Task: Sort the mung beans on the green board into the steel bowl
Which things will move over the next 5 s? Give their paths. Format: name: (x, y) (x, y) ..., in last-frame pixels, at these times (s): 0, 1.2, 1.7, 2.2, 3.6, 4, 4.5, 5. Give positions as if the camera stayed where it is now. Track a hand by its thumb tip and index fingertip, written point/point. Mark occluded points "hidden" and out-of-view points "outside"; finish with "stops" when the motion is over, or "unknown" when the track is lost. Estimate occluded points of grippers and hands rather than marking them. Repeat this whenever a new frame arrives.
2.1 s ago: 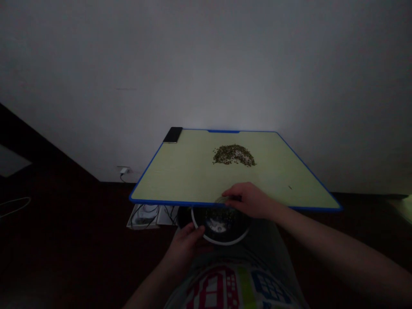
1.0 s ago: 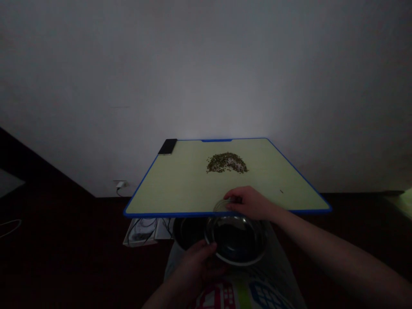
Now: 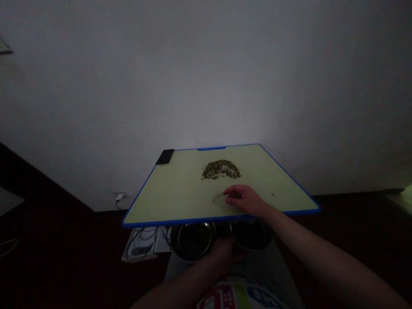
steel bowl: (193, 239) (193, 239) (195, 240) (195, 239) (202, 238) stops
clear plastic protractor: (222, 199) (222, 199) (222, 199) (223, 199) (245, 180) (247, 180) (248, 178) (250, 175)
right hand: (225, 201)/(223, 196) (225, 201)/(224, 196) (226, 201)/(224, 195) (226, 202)/(225, 196) (246, 178)/(246, 178) (250, 179)/(250, 178) (252, 177)/(252, 177) (252, 173)/(252, 172)

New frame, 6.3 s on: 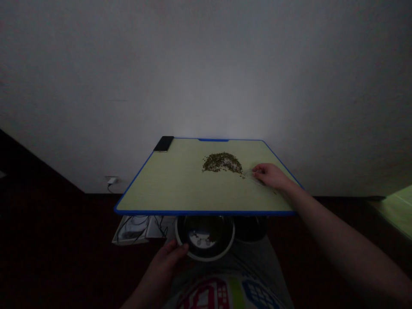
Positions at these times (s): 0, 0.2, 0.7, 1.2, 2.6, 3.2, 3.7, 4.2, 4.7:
clear plastic protractor: (252, 175) (249, 175) (230, 185) (218, 199) (234, 171) (228, 172) (226, 175) (218, 179) (211, 202)
right hand: (255, 174)/(253, 174) (250, 173)/(250, 174) (232, 183)/(232, 182) (220, 195)/(219, 194) (237, 170)/(237, 171) (232, 171)/(232, 171) (227, 173)/(227, 172) (219, 177)/(218, 175) (212, 200)/(208, 197)

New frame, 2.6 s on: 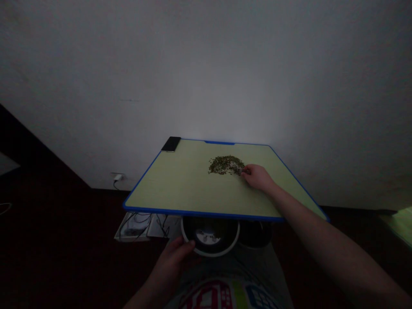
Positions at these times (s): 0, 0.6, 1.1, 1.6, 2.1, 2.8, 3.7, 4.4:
clear plastic protractor: (239, 174) (234, 175) (232, 177) (223, 181) (217, 204) (227, 188) (233, 171) (234, 175)
right hand: (243, 174)/(243, 174) (238, 174)/(237, 174) (233, 176)/(232, 174) (225, 179)/(223, 177) (218, 201)/(214, 198) (230, 186)/(228, 184) (235, 168)/(233, 166) (236, 173)/(234, 171)

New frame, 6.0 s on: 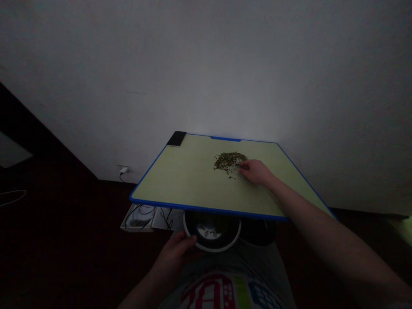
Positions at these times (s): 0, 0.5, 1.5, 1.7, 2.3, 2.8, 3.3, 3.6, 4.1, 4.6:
clear plastic protractor: (239, 173) (237, 171) (236, 170) (235, 170) (234, 171) (233, 170) (231, 171) (231, 171) (228, 172) (227, 179)
right hand: (240, 169)/(240, 170) (238, 168)/(238, 170) (236, 168)/(237, 168) (236, 168)/(236, 168) (236, 169)/(236, 168) (234, 168)/(234, 168) (232, 168)/(232, 167) (234, 168)/(234, 168) (229, 169)/(225, 166) (229, 177)/(224, 173)

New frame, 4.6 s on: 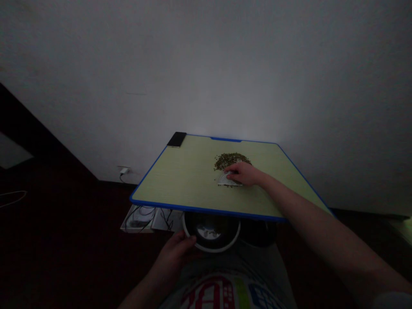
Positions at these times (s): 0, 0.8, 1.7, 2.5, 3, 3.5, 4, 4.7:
clear plastic protractor: (227, 179) (233, 184) (238, 171) (226, 178) (220, 184) (239, 184) (225, 182) (211, 188)
right hand: (228, 177)/(224, 173) (235, 181)/(232, 178) (240, 171)/(238, 169) (226, 173)/(225, 170) (222, 181)/(216, 177) (241, 182)/(242, 181) (227, 179)/(227, 180) (212, 185)/(209, 182)

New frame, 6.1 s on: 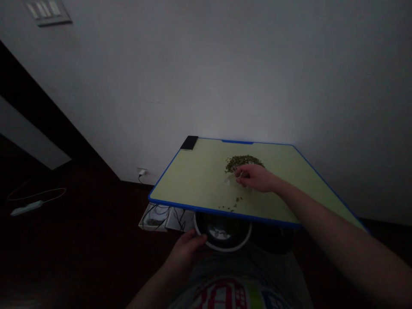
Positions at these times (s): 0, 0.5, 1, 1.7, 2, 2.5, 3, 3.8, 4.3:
clear plastic protractor: (234, 180) (245, 191) (229, 197) (231, 205) (231, 205) (232, 205) (243, 190) (259, 177) (259, 177)
right hand: (238, 181)/(237, 179) (246, 188)/(246, 187) (232, 196)/(232, 193) (230, 202)/(228, 199) (231, 202)/(228, 200) (231, 204)/(228, 201) (245, 188)/(244, 186) (261, 176)/(261, 175) (261, 174)/(262, 174)

